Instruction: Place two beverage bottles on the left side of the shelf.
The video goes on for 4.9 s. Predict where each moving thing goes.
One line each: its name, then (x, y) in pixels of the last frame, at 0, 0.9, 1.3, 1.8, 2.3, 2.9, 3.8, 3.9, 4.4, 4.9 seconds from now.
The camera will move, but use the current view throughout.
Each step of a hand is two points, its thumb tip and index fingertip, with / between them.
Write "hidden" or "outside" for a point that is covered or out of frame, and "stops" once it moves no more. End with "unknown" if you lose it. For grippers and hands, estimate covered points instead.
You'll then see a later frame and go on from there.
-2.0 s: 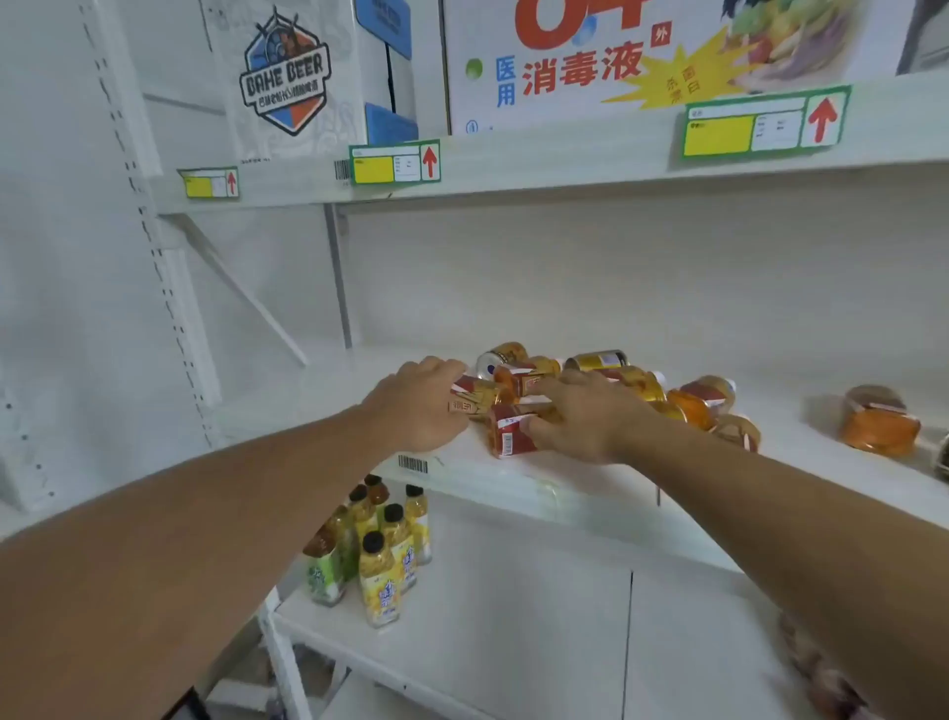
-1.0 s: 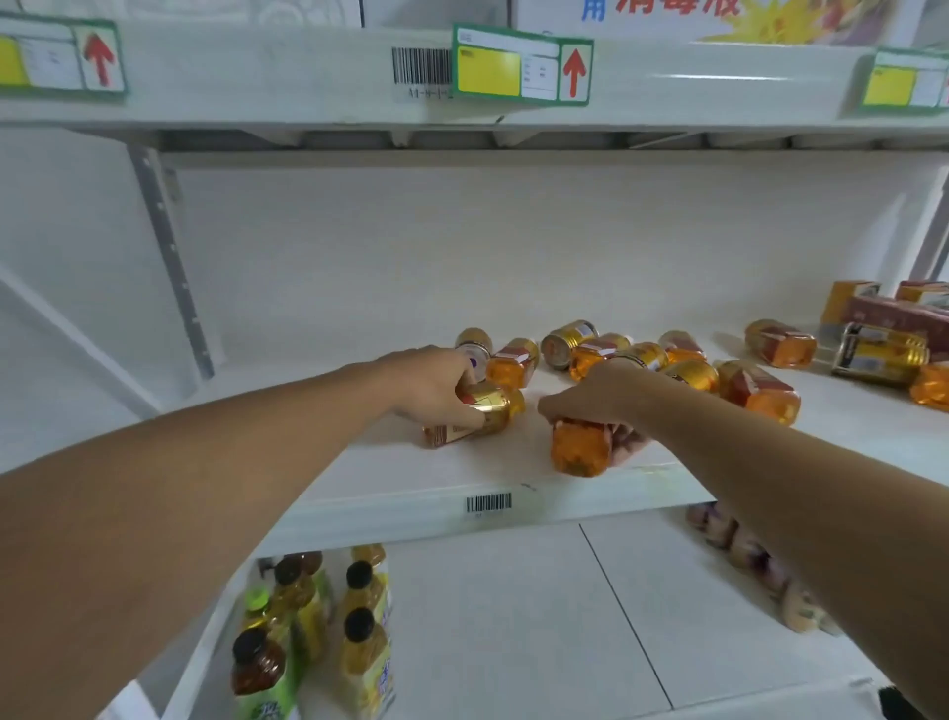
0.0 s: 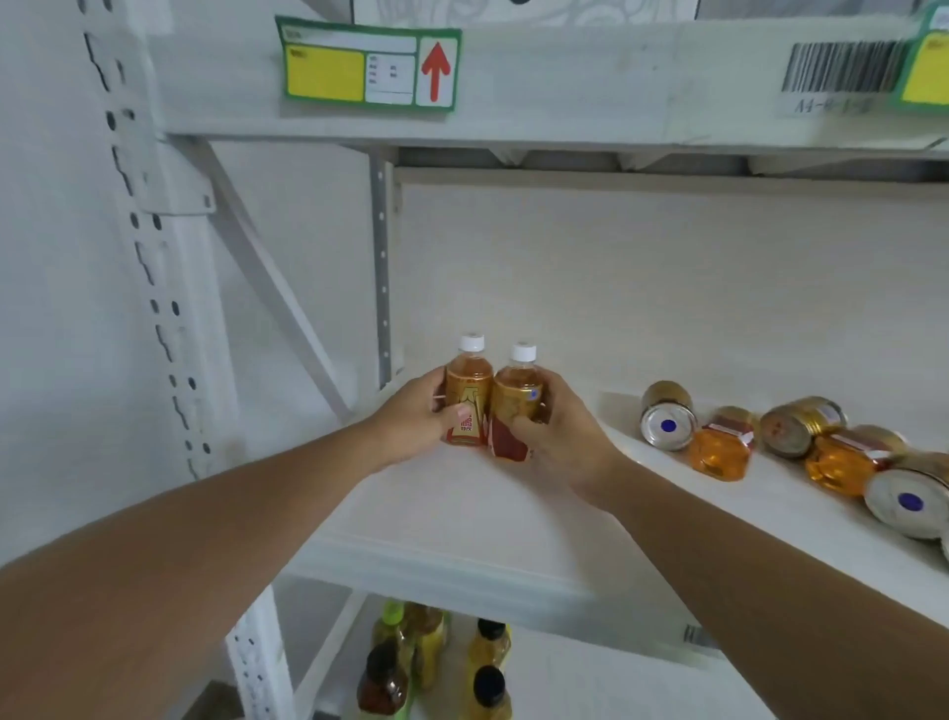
amber tea bottle with white cap: (467, 395) (446, 363) (453, 346) stops
amber tea bottle with white cap: (516, 405) (484, 362) (492, 355) stops
amber tea bottle with white cap: (724, 442) (724, 442) (724, 442) (725, 445) (726, 448) (742, 432) (722, 425) (717, 422) (733, 415) (685, 349)
amber tea bottle with white cap: outside outside outside outside outside outside outside outside outside (918, 380)
left hand: (461, 407)/(470, 373) (442, 371)/(441, 360) (452, 382)/(418, 339) (574, 390)/(542, 371) (811, 479)/(724, 400) (875, 486)/(807, 445) (806, 471)/(755, 426) (788, 472)/(735, 419) (805, 459)/(758, 423) (770, 370)/(707, 327)
right hand: (511, 422)/(519, 374) (473, 379)/(509, 345) (484, 372)/(511, 343) (621, 418)/(620, 381) (836, 506)/(815, 457) outside outside outside outside (904, 389)/(909, 395)

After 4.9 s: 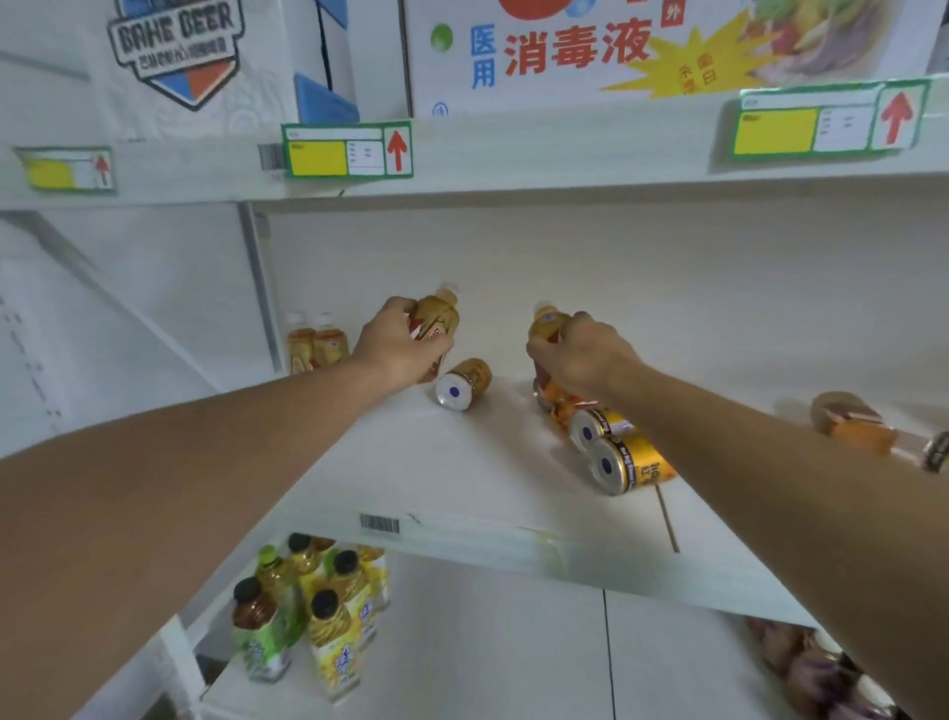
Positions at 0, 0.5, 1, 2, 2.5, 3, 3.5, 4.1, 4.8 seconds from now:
amber tea bottle with white cap: (432, 327) (305, 381) (270, 386) (296, 363) (291, 362) stops
amber tea bottle with white cap: (550, 336) (378, 380) (298, 384) (321, 362) stops
left hand: (450, 335)/(421, 308) (316, 398)/(293, 355) (265, 398)/(266, 364) (286, 375)/(293, 363) (282, 379)/(286, 363) (264, 388)/(261, 360) (310, 430)/(287, 383) (419, 438)/(396, 393) (550, 404)/(538, 384)
right hand: (535, 343)/(563, 349) (361, 382)/(390, 361) (290, 392)/(307, 367) (315, 374)/(336, 373) (311, 375)/(337, 372) (294, 397)/(343, 373) (346, 436)/(394, 397) (486, 445)/(520, 411) (701, 410)/(690, 406)

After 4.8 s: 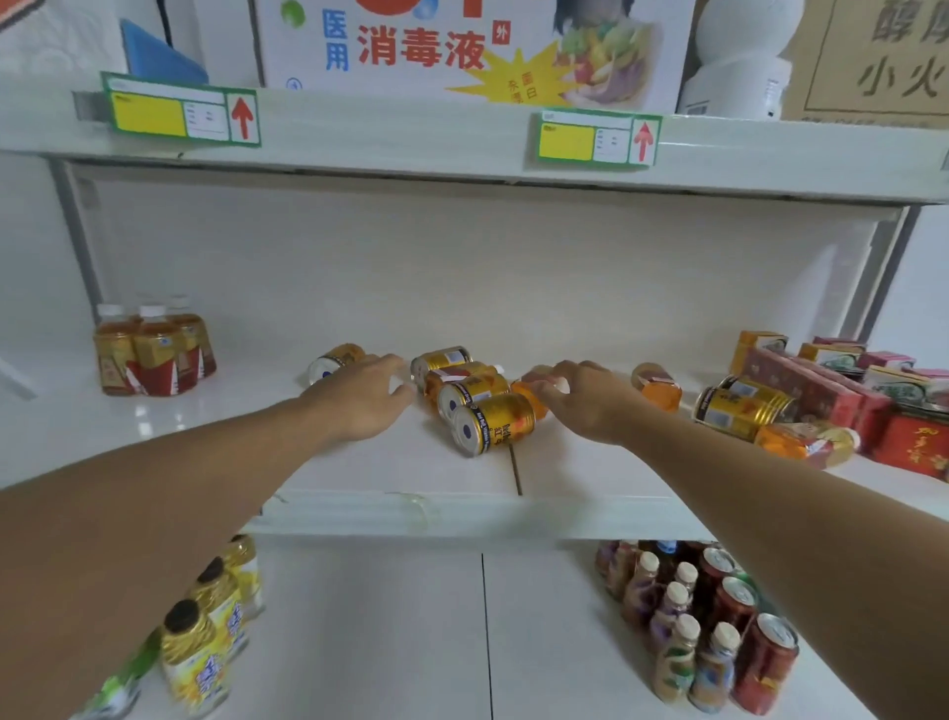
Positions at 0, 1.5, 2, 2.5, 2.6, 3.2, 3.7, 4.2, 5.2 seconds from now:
amber tea bottle with white cap: (457, 379) (428, 402) (408, 412) (387, 406) (375, 410) (274, 342) (117, 390) (51, 397) (73, 373)
amber tea bottle with white cap: (531, 395) (532, 397) (569, 421) (578, 415) (583, 421) (425, 310) (231, 381) (168, 389) (122, 373)
left hand: (414, 382)/(405, 365) (458, 378)/(469, 369) (434, 381)/(443, 374) (398, 415)/(391, 393) (387, 435)/(370, 394) (295, 365)/(262, 308) (130, 398)/(103, 349) (70, 403)/(37, 365) (72, 382)/(77, 346)
right hand: (538, 378)/(534, 378) (523, 366)/(535, 378) (547, 381)/(548, 382) (571, 437)/(582, 403) (575, 443)/(596, 420) (411, 326)/(443, 303) (215, 379)/(245, 361) (150, 389)/(185, 365) (109, 382)/(125, 359)

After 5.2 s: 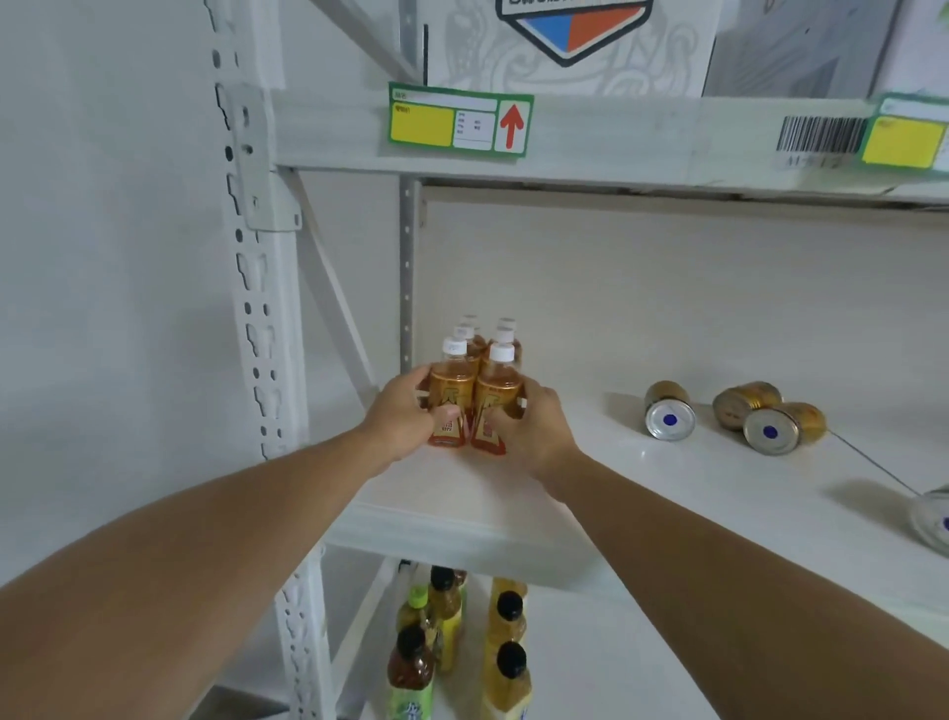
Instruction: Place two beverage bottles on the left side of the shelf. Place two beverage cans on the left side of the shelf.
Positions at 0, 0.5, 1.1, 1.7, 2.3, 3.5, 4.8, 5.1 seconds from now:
gold drink can: (669, 410) (669, 410) (669, 410) (669, 410) (669, 410) (684, 402) (641, 439) (616, 452)
gold drink can: (933, 520) (933, 520) (933, 520) (933, 520) (933, 520) (924, 523) (804, 479) (760, 477)
left hand: (456, 407)/(448, 367) (457, 401)/(449, 358) (457, 400)/(452, 382) (471, 383)/(438, 334) (703, 456)/(635, 392) (738, 428)/(698, 397) (683, 461)/(621, 436) (667, 464)/(598, 470)
right hand: (495, 410)/(496, 386) (492, 404)/(501, 378) (489, 404)/(501, 390) (531, 409)/(569, 374) (774, 488)/(754, 439) (916, 471)/(943, 471) (795, 499)/(805, 478) (736, 482)/(760, 484)

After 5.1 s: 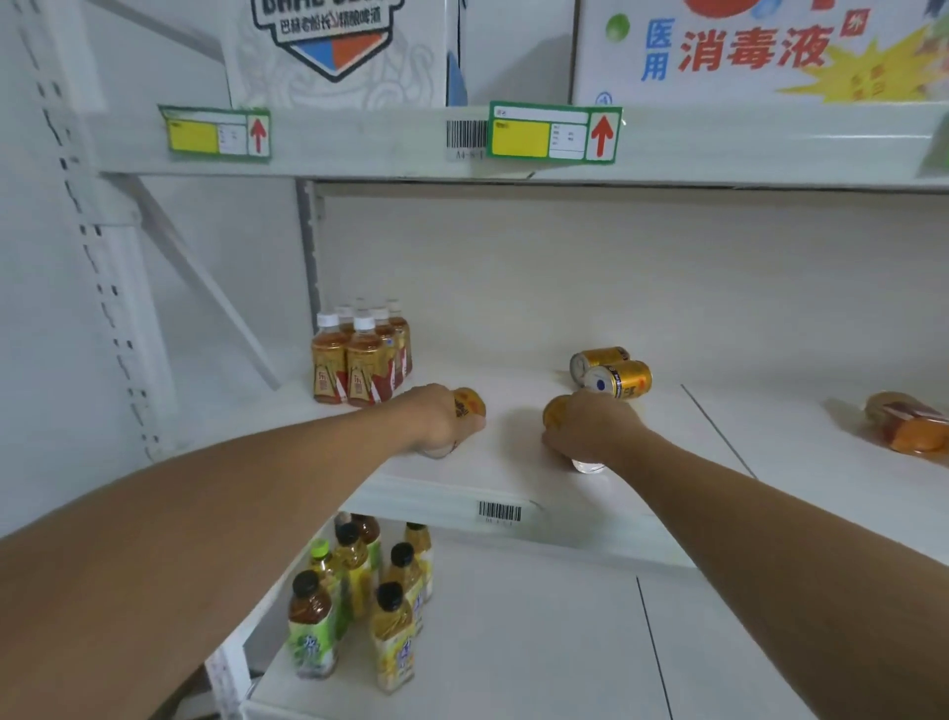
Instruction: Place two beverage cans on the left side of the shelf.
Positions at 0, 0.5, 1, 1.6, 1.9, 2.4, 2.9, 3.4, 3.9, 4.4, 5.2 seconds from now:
gold drink can: (461, 410) (462, 354) (460, 373) (453, 359) (448, 358) stops
gold drink can: (569, 425) (528, 351) (522, 373) (490, 360) (484, 357) stops
left hand: (487, 415)/(441, 424) (485, 351)/(456, 334) (483, 372)/(457, 358) (465, 361)/(442, 342) (457, 360)/(433, 338) (457, 357)/(419, 332) (458, 358)/(437, 339) (521, 404)/(479, 379) (578, 405)/(532, 375) (608, 404)/(571, 382) (574, 353)/(554, 338)
right hand: (548, 429)/(568, 430) (505, 339)/(541, 325) (507, 367)/(532, 349) (476, 362)/(497, 343) (469, 360)/(492, 341) (465, 359)/(493, 338) (490, 352)/(513, 344) (573, 406)/(579, 388) (654, 419)/(653, 400) (671, 429)/(688, 418) (618, 359)/(623, 356)

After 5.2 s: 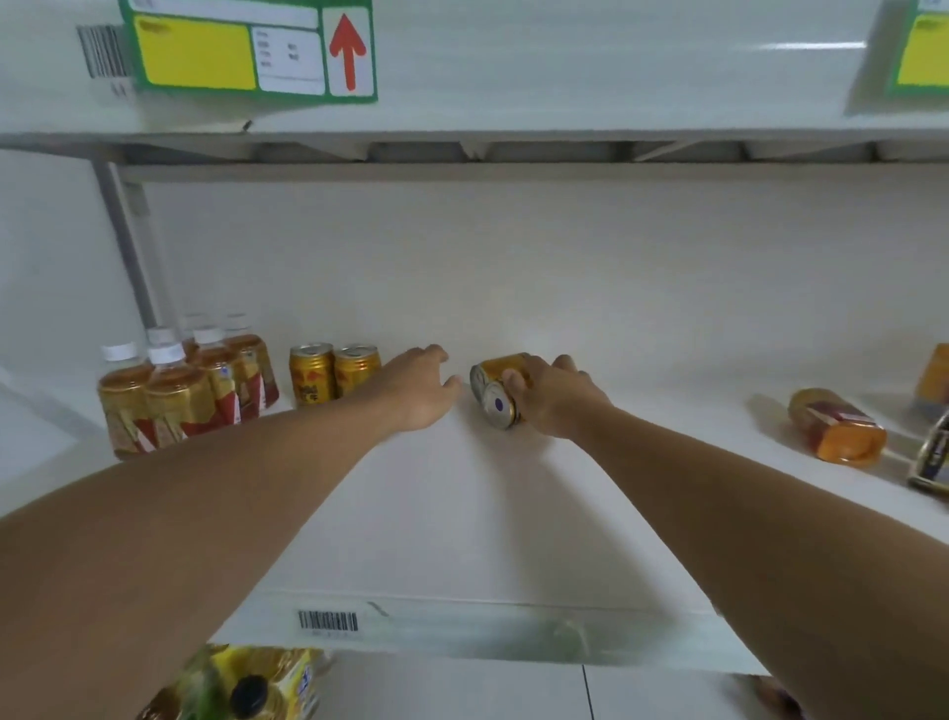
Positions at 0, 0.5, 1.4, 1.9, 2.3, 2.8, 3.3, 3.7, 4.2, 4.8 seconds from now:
gold drink can: (497, 373) (497, 370) (481, 406) (446, 448) (394, 484) (275, 500) (210, 490) (243, 406) (273, 402) (295, 395)
gold drink can: (507, 401) (512, 410) (555, 390) (502, 411) (486, 431) (428, 460) (388, 452) (377, 379) (352, 386) (355, 396)
left hand: (460, 372)/(442, 351) (483, 365)/(499, 345) (464, 435)/(487, 388) (435, 430)/(476, 424) (442, 459)/(400, 416) (308, 505)/(268, 482) (234, 497)/(212, 479) (280, 416)/(250, 395) (291, 418)/(271, 384) (304, 411)/(288, 378)
right hand: (513, 376)/(523, 368) (493, 370)/(520, 370) (540, 398)/(550, 377) (492, 429)/(505, 396) (474, 453)/(487, 412) (404, 500)/(430, 433) (352, 482)/(408, 449) (351, 394)/(389, 356) (322, 402)/(361, 362) (318, 413)/(361, 381)

